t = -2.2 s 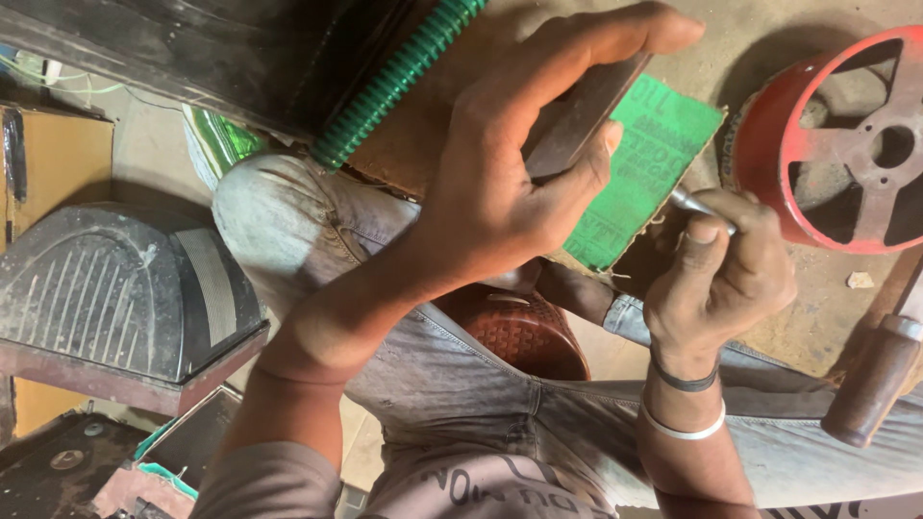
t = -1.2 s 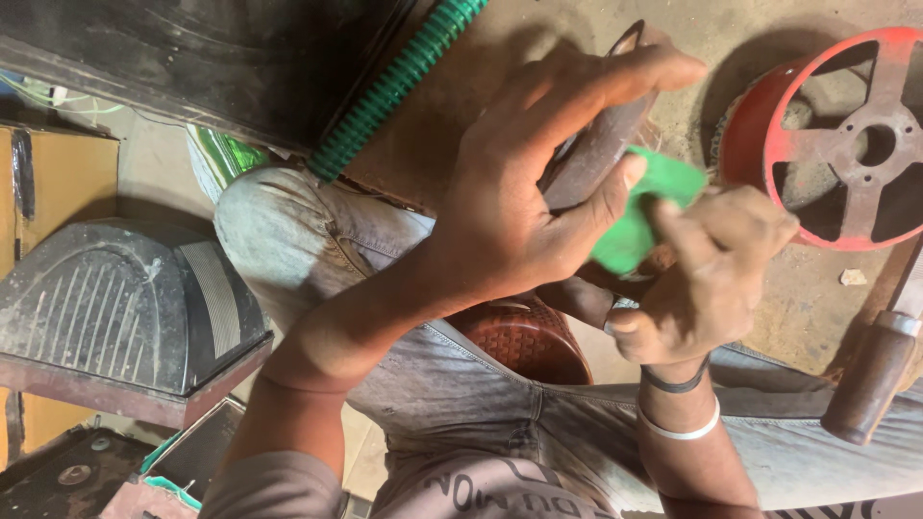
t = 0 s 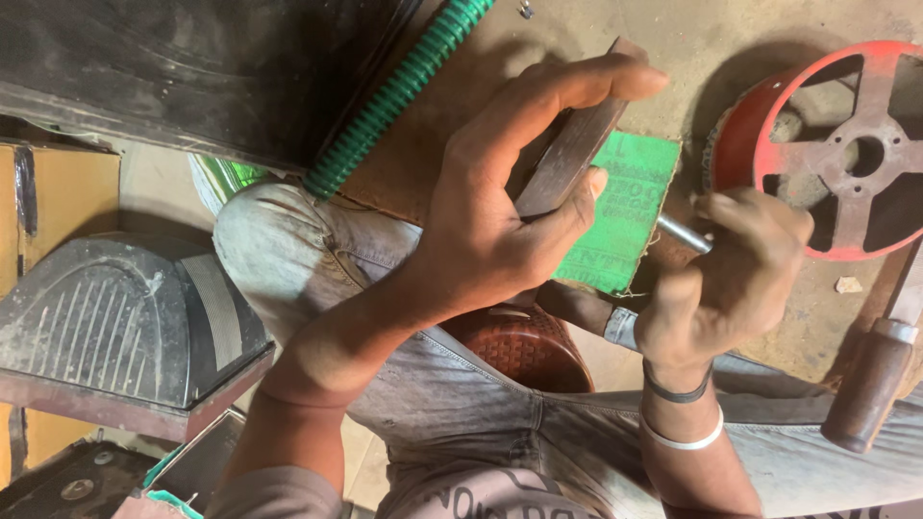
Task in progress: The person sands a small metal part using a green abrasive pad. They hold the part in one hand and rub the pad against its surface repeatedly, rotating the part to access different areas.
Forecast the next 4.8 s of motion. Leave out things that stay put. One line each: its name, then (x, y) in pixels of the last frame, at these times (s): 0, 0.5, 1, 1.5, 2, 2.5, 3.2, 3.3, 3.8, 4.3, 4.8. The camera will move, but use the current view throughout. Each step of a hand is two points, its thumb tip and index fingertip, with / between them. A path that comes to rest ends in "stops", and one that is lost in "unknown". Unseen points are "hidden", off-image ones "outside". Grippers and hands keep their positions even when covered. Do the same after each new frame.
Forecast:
green sandpaper piece: (623, 211) (789, 195) (766, 199) (683, 160) (659, 160) (625, 197) (627, 194) stops
round metal motor cover with rotor and shaft: (573, 151) (593, 156) (593, 137) (606, 151) (580, 147) (564, 139) (567, 139) (563, 131) (564, 129) (570, 135) (570, 137)
left hand: (591, 169)/(625, 98) (643, 196)/(645, 93) (619, 174)/(585, 21) (649, 196)/(624, 53) (611, 176)/(623, 61) (588, 165)/(611, 60) (588, 157)/(610, 57) (586, 153)/(605, 55) (584, 152)/(614, 51) (581, 165)/(615, 61) (588, 152)/(619, 52)
right hand: (678, 271)/(713, 210) (718, 309)/(799, 209) (714, 300)/(797, 204) (602, 303)/(674, 193) (711, 251)/(695, 202) (677, 232)/(671, 222) (676, 227)/(664, 227) (680, 233)/(673, 226) (683, 244)/(661, 252) (673, 217)/(674, 228) (699, 221)/(673, 253)

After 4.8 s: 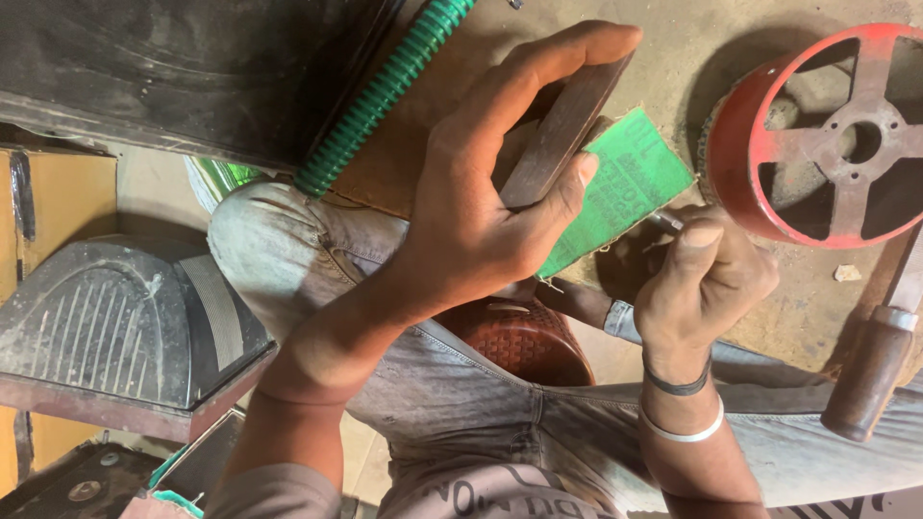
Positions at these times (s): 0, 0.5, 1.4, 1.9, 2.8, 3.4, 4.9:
green sandpaper piece: (620, 187) (625, 194) (717, 226) (678, 230) (695, 221) (764, 184) (862, 118)
round metal motor cover with rotor and shaft: (562, 136) (568, 139) (590, 142) (592, 152) (607, 161) (549, 123) (620, 201)
left hand: (579, 150)/(605, 52) (582, 155)/(608, 67) (622, 171)/(627, 63) (604, 190)/(618, 77) (587, 222)/(593, 117) (518, 125)/(520, 58) (605, 250)/(633, 142)
right hand: (691, 217)/(668, 249) (627, 241)/(705, 206) (680, 288)/(785, 210) (703, 277)/(722, 235) (723, 278)/(741, 225) (714, 268)/(815, 221) (768, 334)/(865, 243)

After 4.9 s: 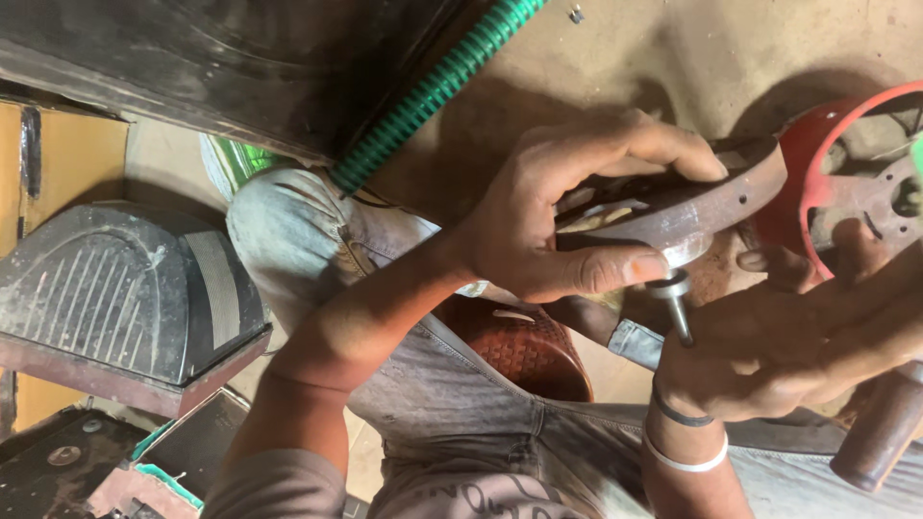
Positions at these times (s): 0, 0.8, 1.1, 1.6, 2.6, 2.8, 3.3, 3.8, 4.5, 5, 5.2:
green sandpaper piece: (916, 156) (711, 222) (697, 233) (691, 239) (681, 190) (676, 178) (670, 164) (678, 177) (674, 169) (686, 193) (692, 204)
round metal motor cover with rotor and shaft: (671, 216) (680, 189) (684, 190) (685, 191) (645, 153) (635, 139) (629, 124) (640, 136) (641, 128) (665, 144) (670, 172)
left hand: (651, 264)/(688, 159) (663, 241)/(705, 124) (652, 236)/(730, 127) (644, 237)/(724, 109) (632, 243)/(685, 64) (618, 241)/(672, 49) (625, 235)/(663, 41) (621, 235)/(677, 51) (626, 227)/(664, 46) (620, 224)/(646, 88) (679, 217)/(690, 63)
right hand: (798, 363)/(906, 280) (709, 310)/(750, 208) (698, 292)/(737, 200) (624, 266)/(729, 192) (781, 268)/(710, 240) (748, 234)/(701, 268) (717, 240)/(729, 229) (681, 227)/(709, 238) (695, 226)/(705, 233) (714, 241)/(713, 245) (727, 257)/(708, 250)

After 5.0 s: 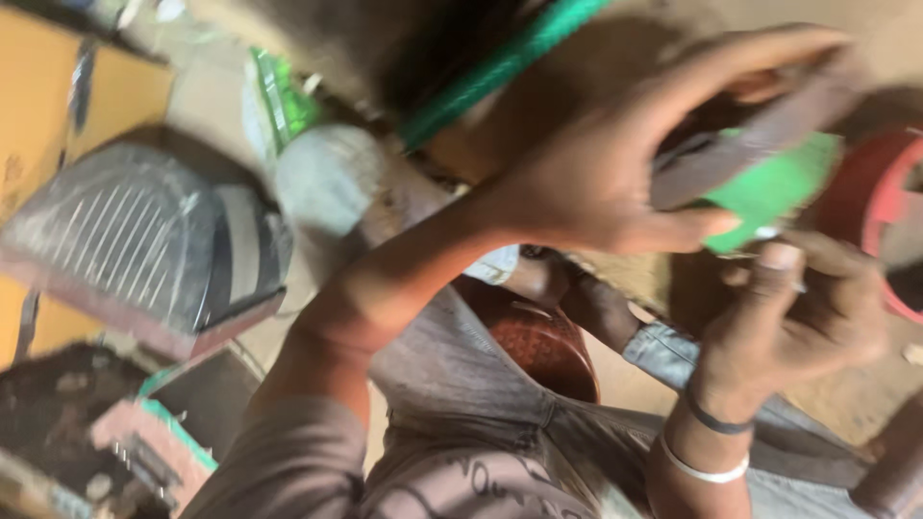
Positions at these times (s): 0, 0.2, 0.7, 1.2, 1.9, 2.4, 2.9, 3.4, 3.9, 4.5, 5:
green sandpaper piece: (772, 187) (765, 205) (765, 207) (779, 191) (788, 189) (796, 169) (623, 177) (581, 131) (611, 156) (596, 137) (622, 141)
round metal motor cover with rotor and shaft: (750, 137) (743, 170) (744, 174) (773, 151) (728, 142) (722, 124) (655, 141) (678, 74) (645, 108) (663, 93) (667, 84)
left hand: (686, 216)/(752, 69) (746, 218)/(793, 54) (742, 204)/(777, 65) (699, 210)/(763, 64) (713, 220)/(800, 45) (759, 211)/(847, 72) (590, 217)/(637, 129) (571, 159)/(596, 72) (595, 181)/(626, 106) (584, 161)/(609, 91) (598, 170)/(636, 91)
right hand: (783, 245)/(777, 251) (790, 265)/(766, 258) (780, 250)/(756, 272) (766, 238)/(763, 253) (786, 236)/(737, 265) (748, 265)/(795, 246) (716, 299)/(743, 322) (787, 323)/(871, 316) (749, 301)/(728, 341) (781, 332)/(867, 314) (748, 316)/(778, 306)

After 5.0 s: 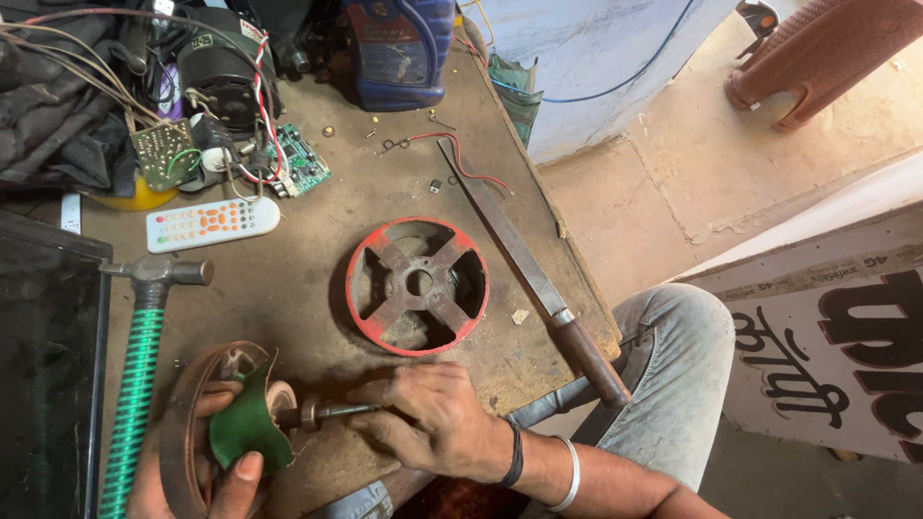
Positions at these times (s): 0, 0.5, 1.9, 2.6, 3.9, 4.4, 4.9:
green sandpaper piece: (248, 421) (249, 422) (267, 426) (274, 423) (270, 385) (268, 389) (262, 389)
round metal motor cover with rotor and shaft: (190, 421) (191, 421) (213, 433) (223, 431) (251, 378) (248, 380) (227, 388)
left hand: (252, 449)/(224, 399) (255, 448)/(223, 396) (271, 452)/(238, 401) (277, 451)/(242, 400) (270, 416)/(225, 381) (268, 418)/(218, 387) (261, 415)/(220, 380)
right hand: (363, 424)/(368, 402) (362, 425)/(362, 405) (395, 411)/(368, 406) (376, 408)/(411, 422) (360, 360)/(390, 376) (360, 377)/(381, 365) (335, 393)/(348, 360)

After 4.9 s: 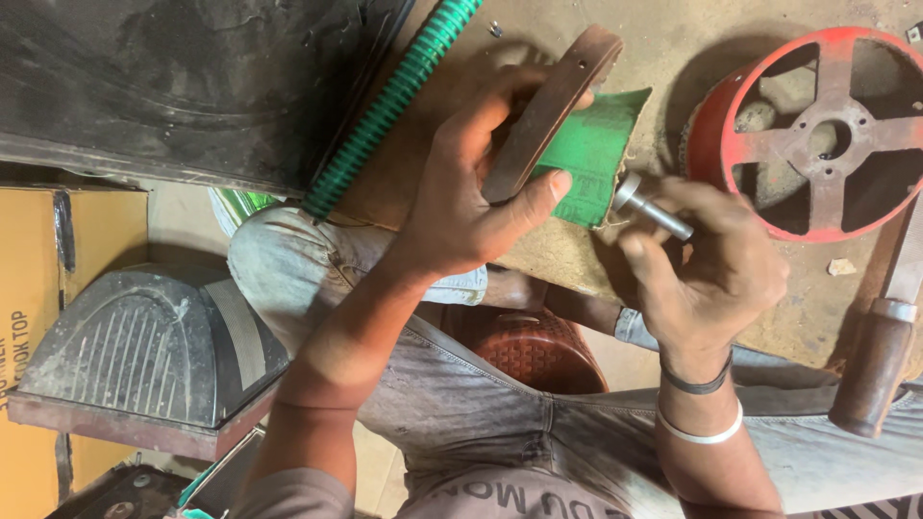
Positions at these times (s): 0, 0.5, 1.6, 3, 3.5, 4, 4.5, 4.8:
green sandpaper piece: (591, 154) (581, 149) (611, 161) (605, 157) (606, 154) (617, 166) (589, 149) (590, 148)
round metal motor cover with rotor and shaft: (551, 115) (539, 107) (562, 134) (560, 126) (559, 123) (568, 135) (547, 114) (546, 114)
left hand: (562, 178)/(564, 101) (556, 173)/(558, 93) (577, 190)/(588, 100) (575, 189)/(582, 106) (578, 189)/(580, 101) (583, 197)/(582, 108) (565, 183)/(571, 102) (564, 182)/(570, 105)
right hand: (647, 230)/(667, 204) (632, 231)/(629, 228) (704, 206)/(686, 256) (658, 223)/(719, 204) (666, 219)/(747, 193) (699, 211)/(742, 181) (661, 226)/(805, 201) (661, 224)/(786, 198)

